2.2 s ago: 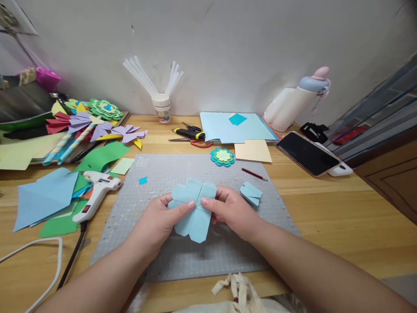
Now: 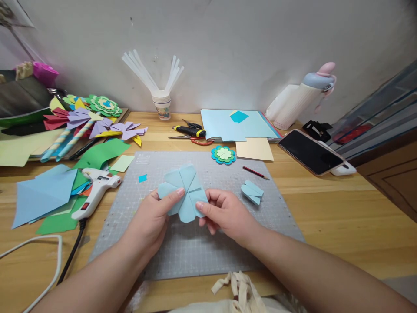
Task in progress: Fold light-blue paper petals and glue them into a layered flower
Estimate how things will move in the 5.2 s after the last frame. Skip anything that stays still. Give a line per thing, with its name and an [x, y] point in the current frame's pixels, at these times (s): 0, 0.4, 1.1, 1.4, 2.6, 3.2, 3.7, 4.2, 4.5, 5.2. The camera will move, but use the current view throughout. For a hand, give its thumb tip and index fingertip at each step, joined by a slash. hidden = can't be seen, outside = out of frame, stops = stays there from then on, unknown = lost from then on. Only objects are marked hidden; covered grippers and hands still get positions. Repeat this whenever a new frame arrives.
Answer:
light-blue paper flower: [184, 194] [184, 193] [185, 195] [190, 199] [192, 204] [186, 198] [185, 196] [188, 199] [188, 200] [193, 201]
folded light-blue paper petal: [252, 192] [252, 192] [252, 192] [252, 192] [252, 192] [247, 197] [231, 191] [211, 191] [213, 191] [215, 193]
left hand: [188, 189]/[185, 196] [187, 188]/[188, 196] [192, 193]/[188, 201] [195, 196]/[196, 203] [198, 201]/[195, 207] [192, 195]/[194, 204] [191, 194]/[193, 204] [195, 196]/[192, 204] [195, 199]/[191, 206] [197, 204]/[195, 211]
right hand: [194, 203]/[200, 212] [195, 203]/[201, 212] [196, 203]/[201, 212] [201, 197]/[206, 209] [201, 198]/[210, 210] [248, 191]/[250, 177] [228, 190]/[232, 190] [206, 183]/[206, 176] [207, 183]/[214, 192] [204, 189]/[211, 196]

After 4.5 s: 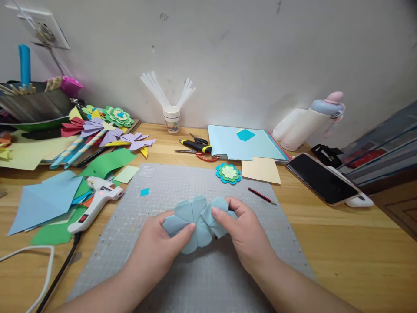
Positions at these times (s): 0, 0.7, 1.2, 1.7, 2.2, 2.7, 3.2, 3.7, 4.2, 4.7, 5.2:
light-blue paper flower: [190, 224] [196, 226] [188, 215] [189, 218] [190, 220] [189, 219] [191, 220] [193, 222] [194, 222] [194, 223] [195, 226]
folded light-blue paper petal: [218, 217] [220, 220] [210, 205] [209, 206] [209, 207] [208, 209] [209, 211] [209, 212] [210, 213] [210, 214] [211, 218]
left hand: [198, 224]/[194, 231] [200, 229]/[197, 236] [191, 212]/[192, 215] [192, 214]/[189, 223] [194, 215]/[194, 221] [194, 215]/[193, 225] [195, 217]/[197, 226] [197, 218]/[195, 228] [199, 219]/[199, 226] stops
right hand: [212, 208]/[219, 217] [208, 214]/[215, 222] [208, 211]/[211, 216] [206, 222]/[204, 218] [204, 219]/[204, 218] [211, 209]/[219, 217] [211, 210]/[217, 219] [214, 206]/[220, 215] [215, 207]/[222, 218] [214, 210]/[222, 219] [206, 217]/[209, 223]

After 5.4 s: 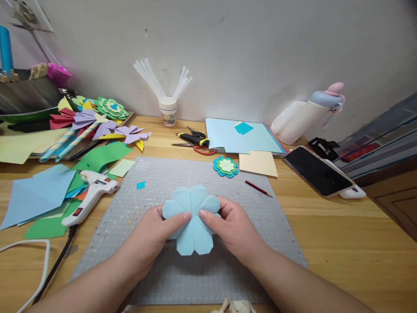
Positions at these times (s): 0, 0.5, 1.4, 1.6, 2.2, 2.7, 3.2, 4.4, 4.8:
light-blue paper flower: [192, 218] [190, 216] [193, 222] [189, 215] [194, 217] [195, 217] [195, 219] [190, 210] [187, 208]
left hand: [195, 213]/[195, 219] [197, 214]/[195, 220] [199, 220]/[195, 221] [194, 215]/[189, 221] [197, 213]/[195, 217] [197, 211]/[192, 216] [193, 208]/[185, 217] [194, 207]/[192, 208] [192, 206]/[191, 208]
right hand: [199, 212]/[200, 217] [198, 214]/[196, 214] [193, 220]/[195, 225] [195, 217]/[193, 216] [194, 220]/[195, 221] [195, 220]/[195, 218] [195, 221]/[195, 222] [198, 213]/[196, 217] [200, 210]/[201, 218]

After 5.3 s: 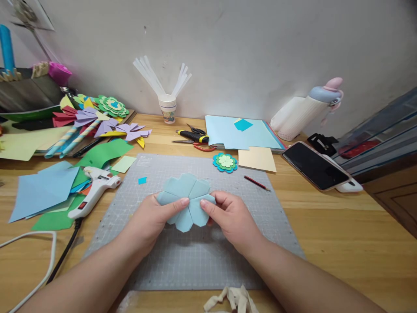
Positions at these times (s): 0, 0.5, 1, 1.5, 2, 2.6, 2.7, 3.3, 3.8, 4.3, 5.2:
light-blue paper flower: [187, 201] [189, 208] [189, 212] [188, 207] [195, 204] [196, 206] [194, 209] [192, 205] [195, 213] [194, 214] [184, 198]
left hand: [192, 199]/[190, 203] [190, 202]/[197, 195] [190, 206]/[199, 203] [189, 201]/[197, 196] [194, 200]/[193, 205] [195, 198]/[184, 187] [197, 201]/[189, 194] [196, 204]/[192, 205] [200, 212]/[198, 215] [200, 211]/[196, 212] [188, 195]/[185, 195]
right hand: [200, 200]/[203, 211] [208, 242]/[206, 174] [210, 246]/[203, 180] [211, 234]/[206, 174] [198, 205]/[195, 207] [197, 206]/[196, 206] [195, 208]/[195, 207] [198, 204]/[198, 208] [209, 194]/[212, 204] [211, 191]/[214, 190] [201, 199]/[202, 206]

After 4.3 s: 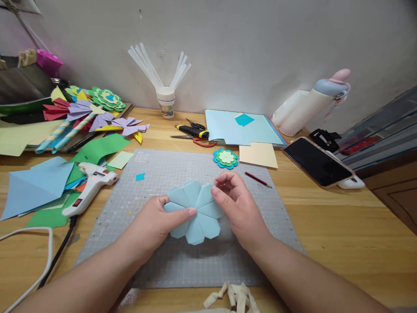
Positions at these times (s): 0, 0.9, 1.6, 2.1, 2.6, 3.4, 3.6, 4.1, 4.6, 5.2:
light-blue paper flower: [194, 211] [183, 195] [182, 192] [188, 226] [194, 227] [195, 227] [196, 227] [195, 225] [197, 226] [198, 221]
left hand: [200, 209]/[195, 210] [187, 192]/[183, 192] [185, 189]/[184, 190] [175, 222]/[189, 214] [178, 216]/[191, 225] [184, 216]/[193, 224] [186, 219]/[195, 224] [183, 218]/[192, 223] [181, 223]/[194, 221] [174, 214]/[191, 212]
right hand: [211, 188]/[215, 187] [201, 197]/[202, 204] [194, 203]/[198, 213] [218, 184]/[191, 221] [205, 225]/[198, 229] [203, 199]/[199, 220] [198, 208]/[202, 224] [208, 199]/[195, 218] [199, 213]/[208, 228] [203, 211]/[201, 214]

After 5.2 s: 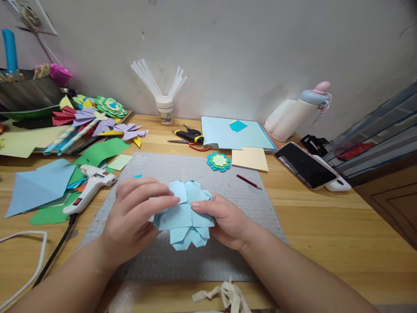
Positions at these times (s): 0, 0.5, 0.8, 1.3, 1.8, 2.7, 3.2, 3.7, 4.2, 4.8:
light-blue paper flower: [186, 214] [183, 214] [183, 218] [185, 220] [187, 212] [196, 192] [199, 187] [193, 193] [185, 199] [194, 191]
small pale-green paper square: [120, 162] [120, 162] [120, 162] [120, 162] [120, 162] [140, 174] [150, 179] [166, 213] stops
left hand: [164, 207]/[179, 205] [157, 209]/[178, 215] [160, 217]/[178, 217] [162, 219]/[179, 219] [172, 212]/[187, 209] [130, 159]/[131, 153] [155, 179]/[153, 173] [190, 190]/[188, 193] [188, 199]/[187, 201] [103, 188]/[84, 191]
right hand: [190, 206]/[190, 210] [187, 204]/[191, 217] [187, 207]/[186, 215] [187, 210]/[183, 215] [188, 206]/[185, 207] [197, 188]/[192, 185] [199, 184]/[195, 184] [194, 191]/[192, 193] [187, 199]/[189, 203] [194, 189]/[193, 186]

